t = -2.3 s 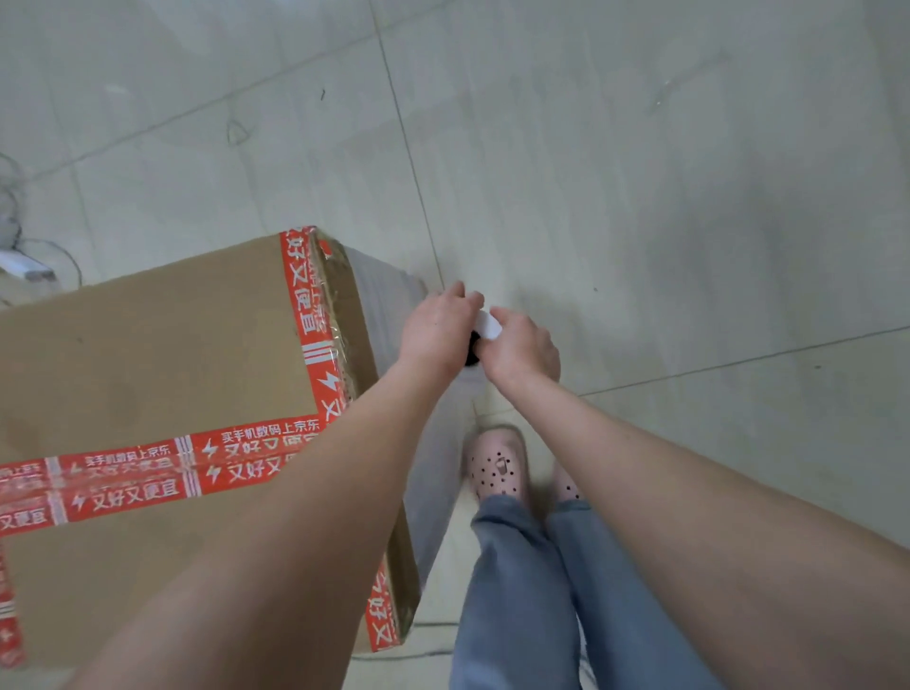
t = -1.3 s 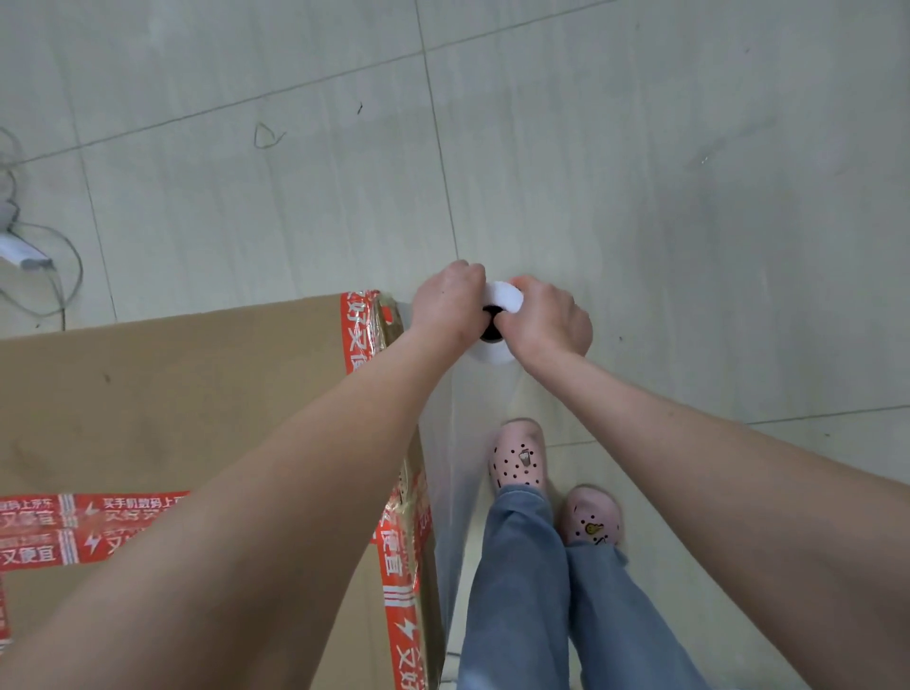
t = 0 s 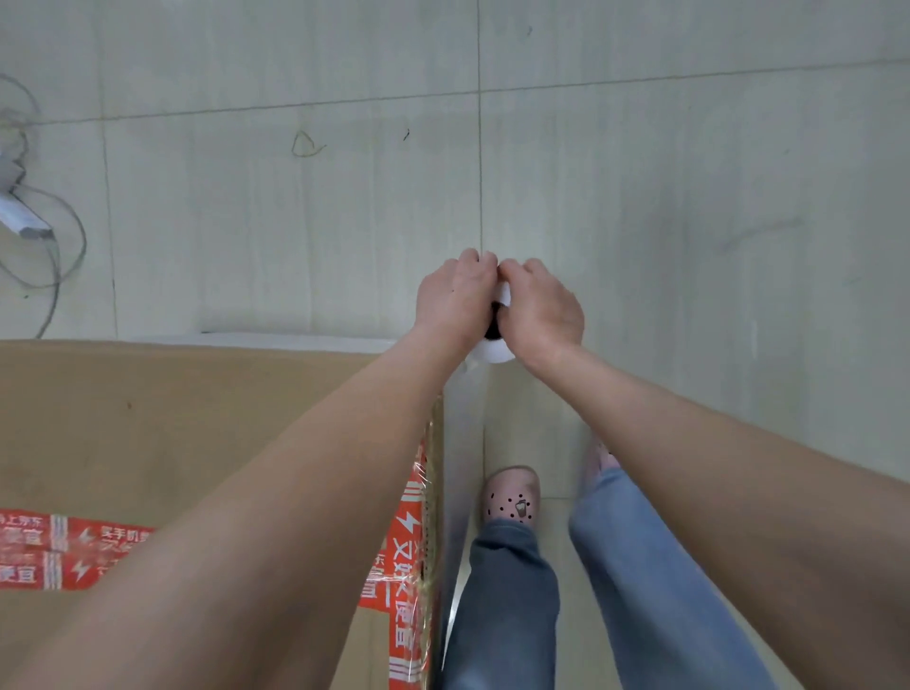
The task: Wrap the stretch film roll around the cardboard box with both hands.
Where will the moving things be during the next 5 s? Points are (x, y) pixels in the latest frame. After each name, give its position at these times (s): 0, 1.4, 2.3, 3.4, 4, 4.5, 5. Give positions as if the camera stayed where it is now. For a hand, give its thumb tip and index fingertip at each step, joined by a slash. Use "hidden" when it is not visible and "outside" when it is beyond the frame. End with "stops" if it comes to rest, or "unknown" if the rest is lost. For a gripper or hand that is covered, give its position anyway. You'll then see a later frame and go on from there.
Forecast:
white stretch film roll: (495, 320) (421, 225) (325, 192) (194, 224) (174, 225) (150, 215) (87, 259)
left hand: (486, 290)/(481, 273) (394, 221)/(376, 221) (304, 196)/(291, 200) (184, 236)/(172, 249) (164, 237)/(160, 250) (123, 227)/(126, 226) (71, 277)/(63, 286)
right hand: (512, 296)/(501, 279) (432, 205)/(410, 177) (321, 164)/(318, 141) (182, 204)/(186, 176) (162, 207)/(163, 183) (127, 194)/(131, 206) (58, 236)/(90, 229)

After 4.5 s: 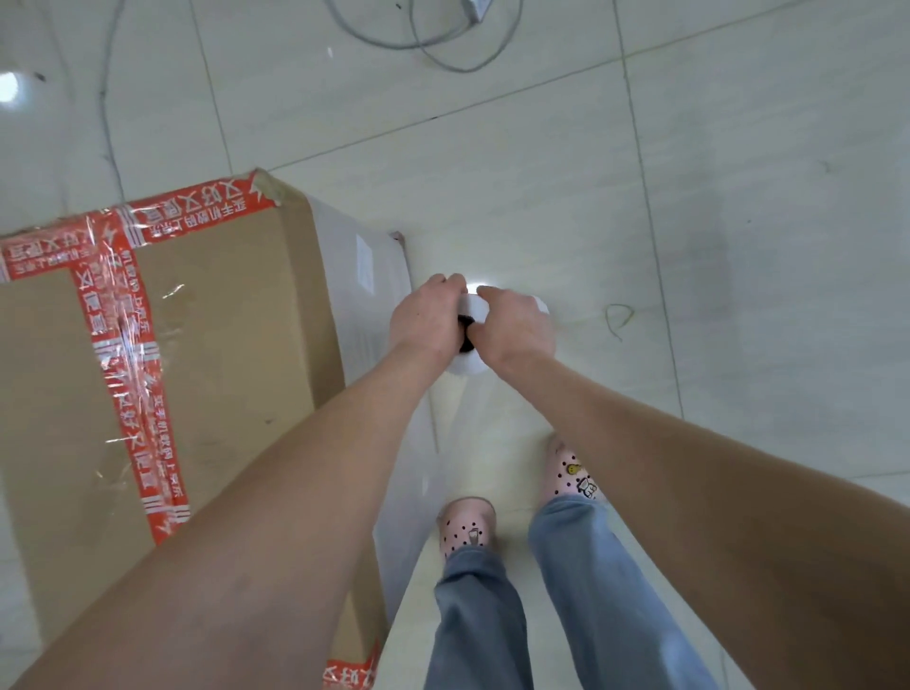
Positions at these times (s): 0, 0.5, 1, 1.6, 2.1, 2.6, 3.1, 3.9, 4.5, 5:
white stretch film roll: (471, 333) (413, 265) (403, 233) (388, 198) (363, 161) (349, 132) (304, 104) (238, 88) (222, 82) (189, 102)
left hand: (452, 310)/(458, 294) (391, 252)/(384, 228) (381, 219)/(377, 210) (366, 181)/(369, 170) (337, 150)/(334, 131) (323, 114)/(324, 97) (284, 106)/(269, 106) (225, 88)/(204, 99) (202, 88)/(188, 93) (167, 106)/(157, 102)
right hand: (485, 318)/(479, 300) (424, 259)/(448, 251) (409, 220)/(419, 187) (404, 179)/(390, 169) (382, 138)/(379, 116) (363, 112)/(363, 94) (305, 84)/(325, 64) (246, 64)/(243, 46) (220, 52)/(207, 47) (161, 65)/(164, 76)

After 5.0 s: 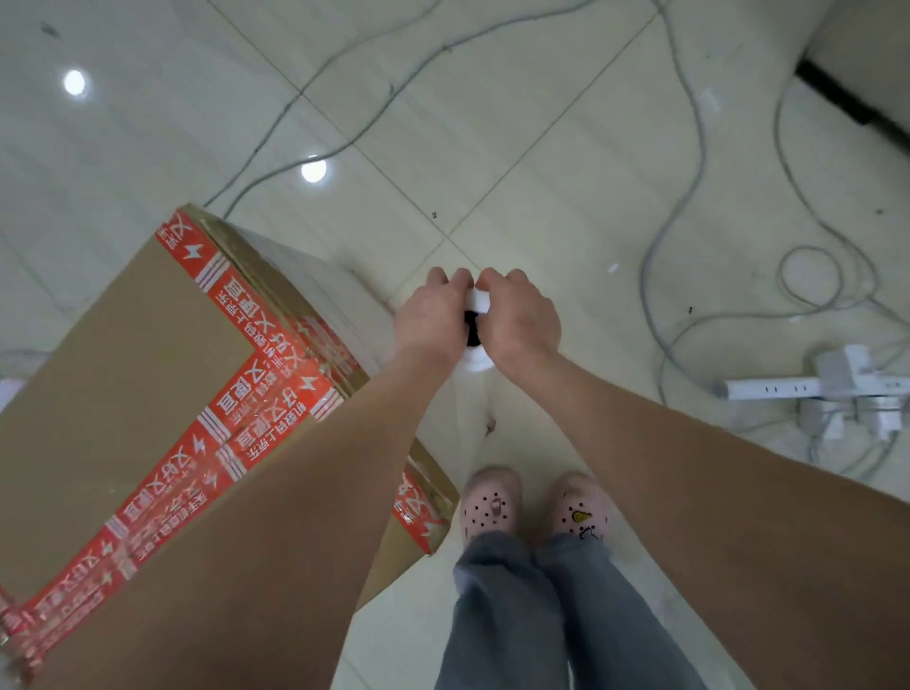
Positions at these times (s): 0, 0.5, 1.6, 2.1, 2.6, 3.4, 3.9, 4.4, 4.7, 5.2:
white stretch film roll: (475, 329) (479, 287) (396, 197) (358, 184) (321, 195) (293, 185) (246, 181) (230, 186) (214, 180) (183, 178)
left hand: (458, 310)/(457, 285) (463, 265)/(463, 252) (375, 190)/(369, 175) (338, 179)/(321, 179) (296, 182)/(288, 169) (270, 165)/(268, 159) (232, 177)/(211, 175) (208, 177)/(205, 174) (193, 184)/(182, 186) (169, 184)/(154, 186)
right hand: (490, 297)/(484, 289) (497, 274)/(496, 251) (398, 191)/(420, 172) (366, 159)/(350, 135) (317, 181)/(341, 171) (297, 170)/(310, 153) (246, 163)/(262, 140) (220, 159)/(214, 157) (204, 178)/(237, 155) (170, 165)/(192, 145)

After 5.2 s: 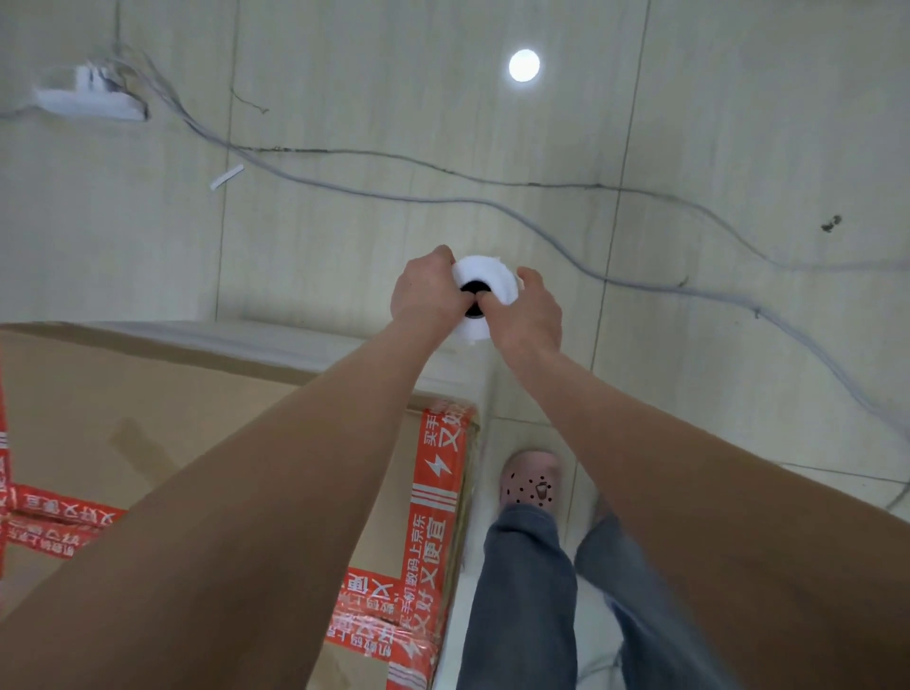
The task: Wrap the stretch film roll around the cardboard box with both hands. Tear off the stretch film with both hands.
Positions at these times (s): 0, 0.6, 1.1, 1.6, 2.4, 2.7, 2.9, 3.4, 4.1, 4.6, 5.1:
white stretch film roll: (479, 299) (494, 269) (492, 231) (507, 221) (517, 175) (528, 171) (525, 167) (552, 166) (551, 162) (537, 149) (538, 143)
left hand: (463, 289)/(449, 276) (482, 248)/(464, 251) (475, 202)/(455, 206) (496, 175)/(490, 163) (501, 118)/(479, 121) (509, 115)/(507, 117) (510, 108)/(505, 109) (541, 107)/(524, 103) (563, 109)/(549, 107) (548, 147)/(516, 162) (564, 276)/(515, 248)
right hand: (483, 290)/(515, 267) (512, 238)/(496, 209) (505, 195)/(507, 174) (515, 187)/(528, 173) (517, 129)/(536, 123) (527, 124)/(535, 105) (532, 111)/(529, 91) (551, 125)/(566, 112) (569, 119)/(574, 102) (595, 134)/(608, 117) (609, 241)/(599, 212)

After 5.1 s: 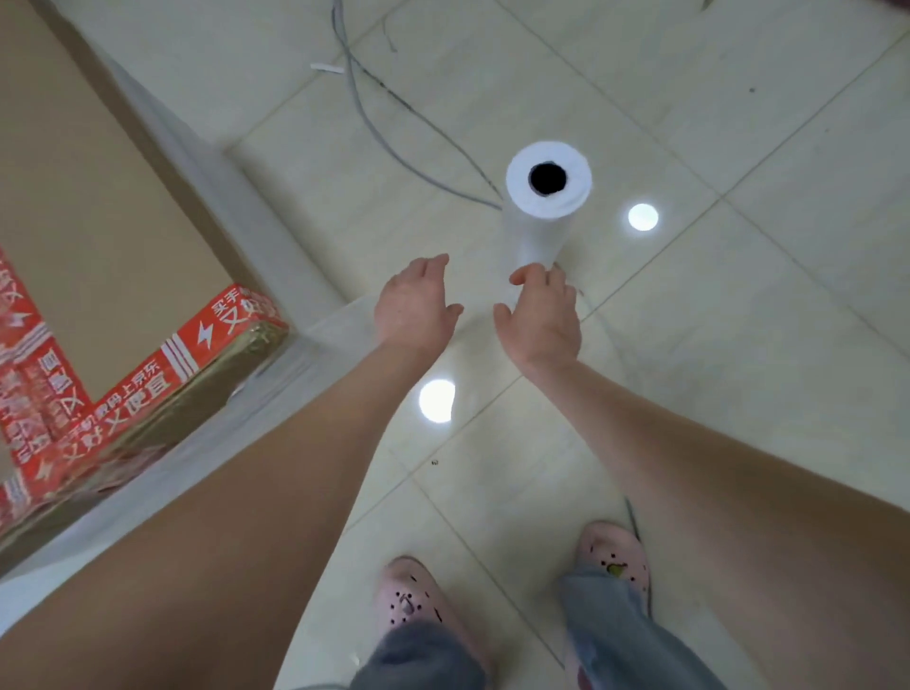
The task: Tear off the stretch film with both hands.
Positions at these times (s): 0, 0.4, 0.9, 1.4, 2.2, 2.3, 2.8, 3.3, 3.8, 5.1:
left hand: (454, 298)/(437, 247) (456, 272)/(439, 222) (463, 243)/(454, 244) (476, 264)/(463, 233) (476, 270)/(474, 278) (471, 272)/(471, 285) (461, 265)/(459, 274) (500, 288)/(497, 261) (483, 272)/(486, 283) (467, 280)/(475, 289)
right hand: (506, 299)/(518, 273) (486, 297)/(483, 260) (487, 239)/(473, 210) (480, 244)/(475, 222) (485, 267)/(491, 269) (489, 273)/(495, 279) (489, 283)/(492, 290) (508, 257)/(502, 250) (497, 272)/(492, 265) (498, 291)/(500, 295)

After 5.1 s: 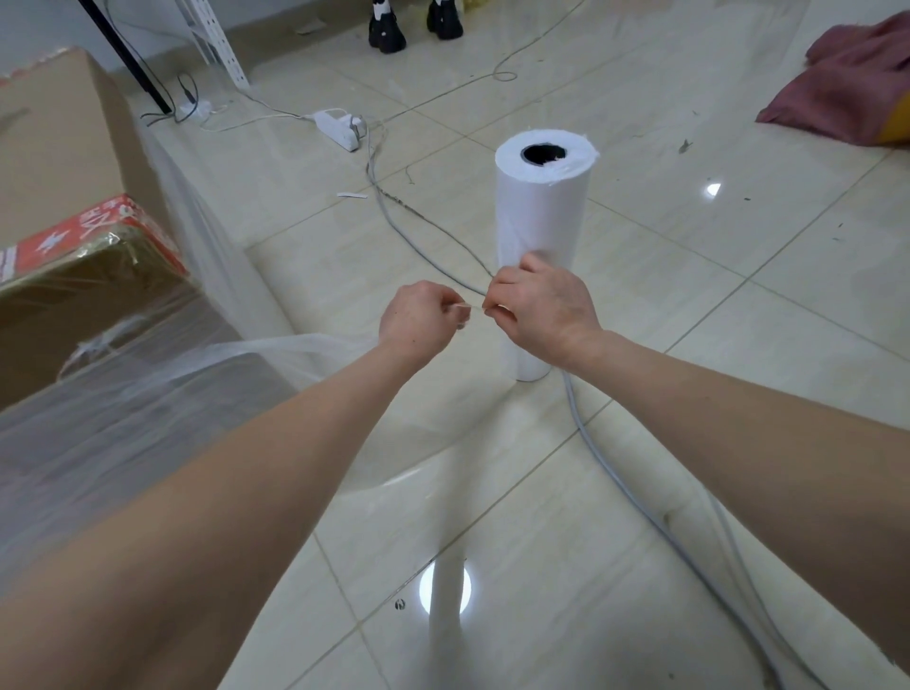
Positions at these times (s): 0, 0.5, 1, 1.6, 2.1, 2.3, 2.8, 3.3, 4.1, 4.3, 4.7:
left hand: (455, 305)/(465, 319) (461, 311)/(475, 303) (474, 329)/(480, 340) (484, 319)/(482, 330) (433, 310)/(437, 320) (450, 321)/(452, 332) (495, 359)/(484, 311) (440, 320)/(444, 336) (477, 358)/(467, 325) (487, 344)/(471, 347) (441, 337)/(439, 344)
right hand: (493, 314)/(495, 316) (494, 283)/(488, 285) (498, 311)/(497, 307) (519, 343)/(508, 337) (505, 335)/(506, 336) (503, 314)/(485, 293) (488, 326)/(493, 317) (520, 362)/(523, 360) (492, 338)/(485, 325) (494, 339)/(485, 329) (510, 346)/(497, 345)

